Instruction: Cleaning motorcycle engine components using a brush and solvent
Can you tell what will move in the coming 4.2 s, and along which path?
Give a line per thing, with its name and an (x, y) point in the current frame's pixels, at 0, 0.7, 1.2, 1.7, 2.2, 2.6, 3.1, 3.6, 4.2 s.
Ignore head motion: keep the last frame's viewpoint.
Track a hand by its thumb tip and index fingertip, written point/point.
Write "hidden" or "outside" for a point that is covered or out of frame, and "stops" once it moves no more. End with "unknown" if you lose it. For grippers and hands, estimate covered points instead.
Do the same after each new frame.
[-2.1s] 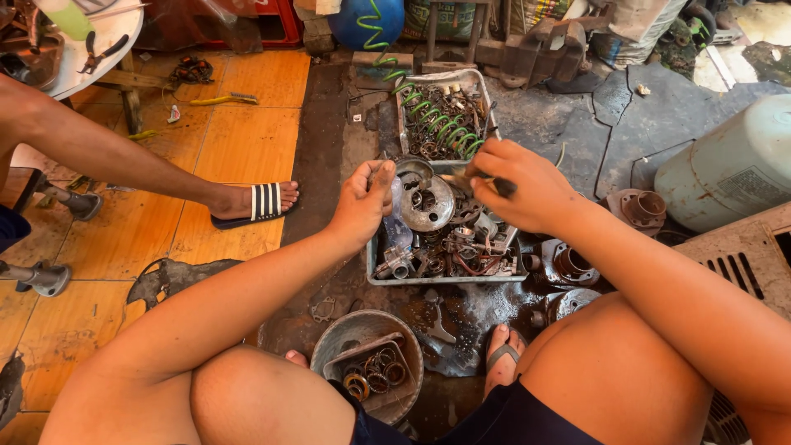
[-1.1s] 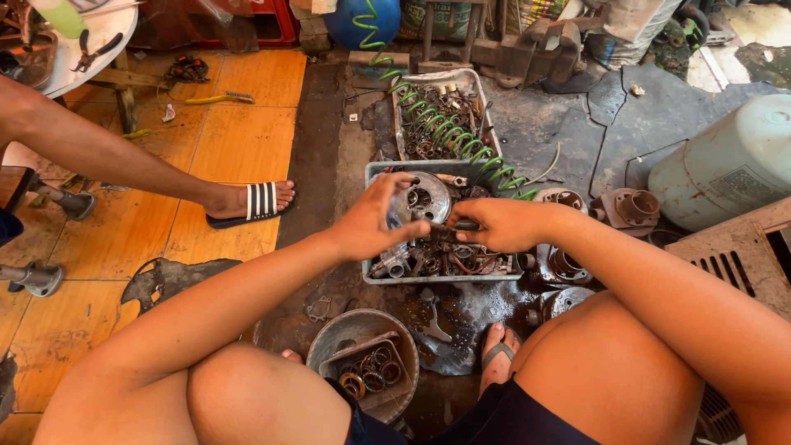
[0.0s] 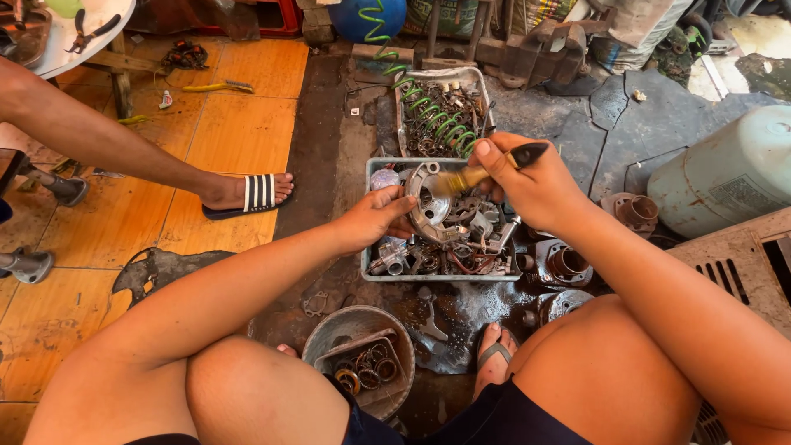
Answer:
yellow paintbrush with black-tipped handle: (480, 173) (476, 172) (463, 197) (476, 203) (457, 198) (471, 172) (469, 166) (472, 174) (480, 175)
right hand: (476, 143)/(472, 169) (464, 159)/(457, 177) (454, 188)/(449, 204) (454, 211)/(457, 219) (443, 193)/(439, 203) (461, 164)/(453, 173) (461, 159)/(449, 159) (461, 169)/(452, 171) (471, 162)/(462, 174)

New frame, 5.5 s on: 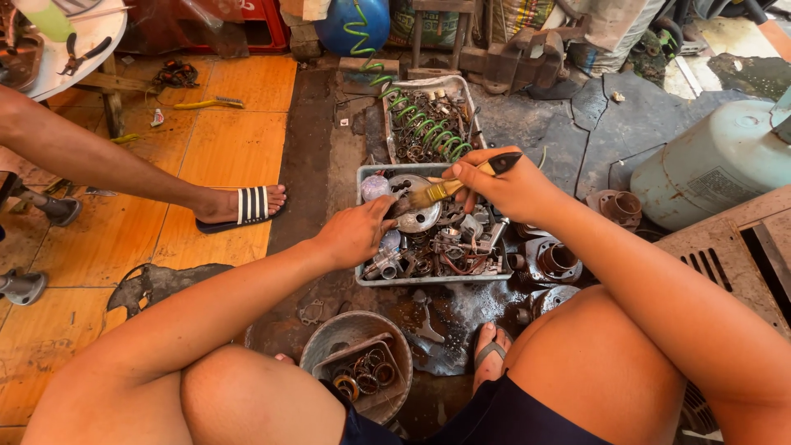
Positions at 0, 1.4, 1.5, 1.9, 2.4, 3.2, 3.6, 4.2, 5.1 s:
curved metal brake shoe: (398, 208) (395, 203) (394, 201) (391, 200) (375, 186) (413, 262) (412, 262) (415, 261) (384, 172)
yellow paintbrush with black-tipped handle: (457, 184) (455, 183) (454, 191) (462, 196) (455, 191) (455, 206) (454, 198) (460, 192) (463, 184)
left hand: (391, 223)/(395, 202) (388, 194)/(395, 191) (388, 191)/(395, 187) (386, 191)/(393, 185) (366, 182)/(373, 184) (385, 239)/(412, 252) (387, 242)/(413, 255) (394, 246)/(416, 254) (384, 190)/(387, 178)
right hand: (453, 170)/(448, 184) (445, 173)/(440, 183) (445, 186)/(443, 199) (453, 190)/(447, 201) (443, 195)/(438, 192) (453, 192)/(448, 205) (448, 191)/(442, 201) (451, 184)/(446, 197) (455, 178)/(451, 180)

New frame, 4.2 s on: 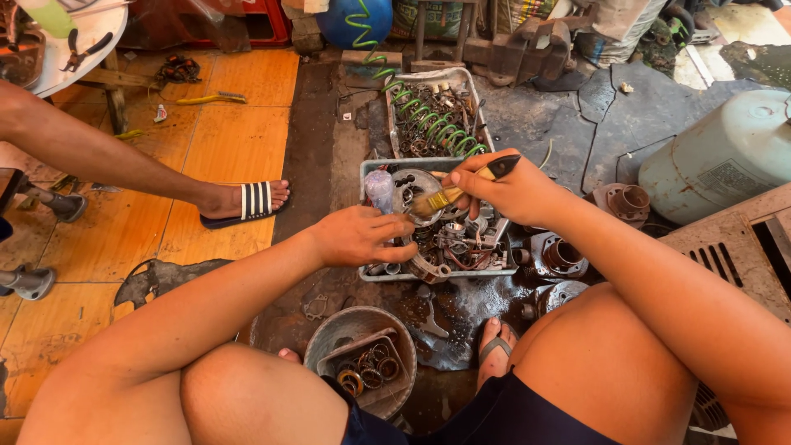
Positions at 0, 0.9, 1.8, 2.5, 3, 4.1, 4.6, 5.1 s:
curved metal brake shoe: (417, 257) (385, 167) (384, 168) (380, 174) (381, 179) (387, 193) (394, 201) (399, 201)
yellow paintbrush with black-tipped handle: (462, 187) (465, 178) (461, 182) (466, 174) (475, 168) (450, 195) (448, 203) (447, 197)
left hand: (396, 241)/(417, 250) (385, 186)/(388, 173) (385, 184)/(387, 174) (373, 172)/(377, 170) (374, 177)/(383, 176) (383, 184)/(389, 185) (388, 193)/(394, 196) (396, 193)/(400, 198)
right hand: (453, 178)/(448, 192) (457, 173)/(453, 175) (456, 174)/(449, 180) (459, 165)/(453, 174) (468, 155)/(462, 166) (441, 185)/(438, 197) (441, 202)/(439, 214) (430, 196)/(428, 208)

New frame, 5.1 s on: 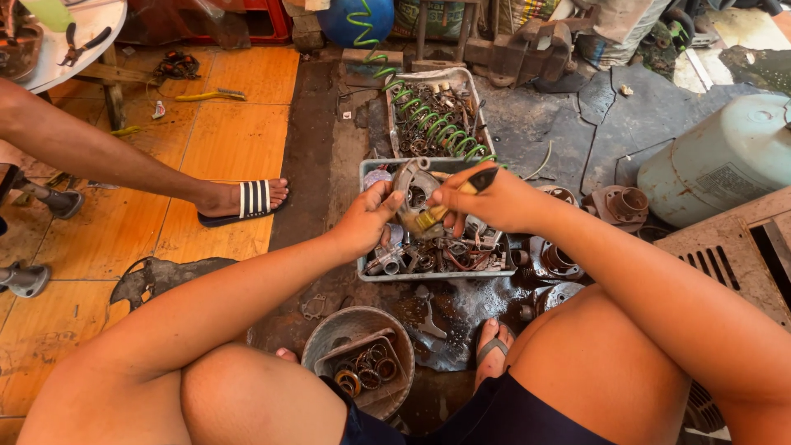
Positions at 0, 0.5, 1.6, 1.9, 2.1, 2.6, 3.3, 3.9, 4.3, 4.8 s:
curved metal brake shoe: (403, 201) (409, 226) (373, 214) (382, 240) (398, 244) (398, 247) (397, 249) (402, 256) (403, 260) (389, 265)
yellow paintbrush with black-tipped handle: (455, 199) (466, 166) (477, 184) (443, 257) (469, 258) (469, 258) (469, 258) (450, 260) (440, 260) (429, 261)
left hand: (400, 194)/(404, 199) (407, 207)/(412, 212) (377, 217)/(366, 212) (387, 249)/(376, 250) (394, 250)/(384, 250) (394, 253)/(388, 251) (394, 260)/(386, 257) (395, 263)/(388, 270) (398, 265)/(389, 272) (386, 277)/(372, 283)
right hand: (436, 197)/(433, 209) (456, 149)/(451, 164) (465, 189)/(467, 188) (457, 279)/(449, 274) (478, 241)/(438, 242) (495, 247)/(474, 237) (472, 292)/(464, 286) (469, 297)/(467, 298) (470, 310)/(473, 304) (429, 275)/(438, 272)

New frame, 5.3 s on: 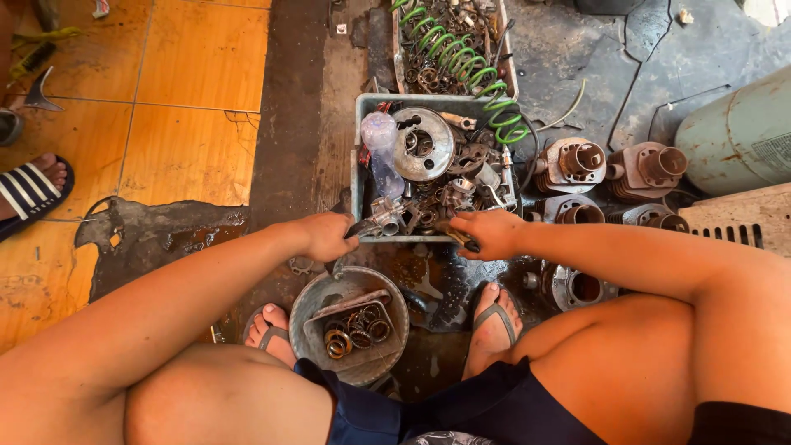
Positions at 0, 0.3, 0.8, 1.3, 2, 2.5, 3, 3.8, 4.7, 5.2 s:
curved metal brake shoe: (360, 229) (358, 222) (362, 225) (402, 212) hidden hidden hidden hidden hidden hidden
clear plastic bottle with blue cap: (382, 152) (382, 152) (379, 151) (489, 98) (454, 205) (418, 202) (420, 197) (385, 190) (356, 205) (355, 208)
metal air blow gun on green coiled hose: (508, 171) (508, 171) (508, 171) (508, 171) (508, 171) (508, 171) (506, 191) (510, 175) (478, 216) (478, 219)
left hand: (360, 239)/(344, 240) (356, 231)/(342, 232) (362, 235)/(351, 224) (392, 216)/(386, 211) (452, 235)/(504, 206) (444, 229)/(466, 201) (456, 217)/(463, 198) (421, 216)/(420, 193) (407, 232)/(414, 205) (408, 238)/(408, 212)
right hand: (461, 254)/(458, 233) (467, 219)/(448, 202) (363, 164)/(376, 126) (497, 83)/(509, 74) (435, 163)/(459, 151) (521, 200)/(493, 200) (513, 202)/(507, 179) (506, 221)/(507, 218) (476, 251)/(472, 247) (473, 251)/(473, 250)

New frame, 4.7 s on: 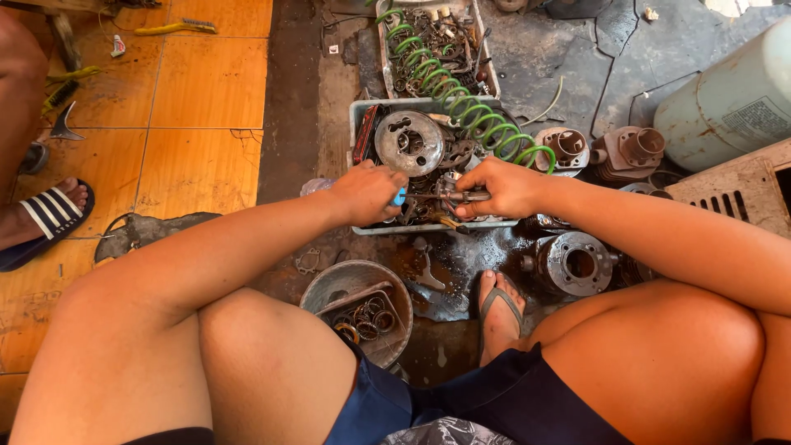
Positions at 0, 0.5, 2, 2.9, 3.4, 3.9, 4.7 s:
left hand: (397, 208)/(402, 184) (398, 214)/(397, 191) (396, 218)/(397, 191) (400, 222)/(397, 204) (402, 221)/(396, 204) (402, 221)/(397, 202) (402, 221)/(402, 198)

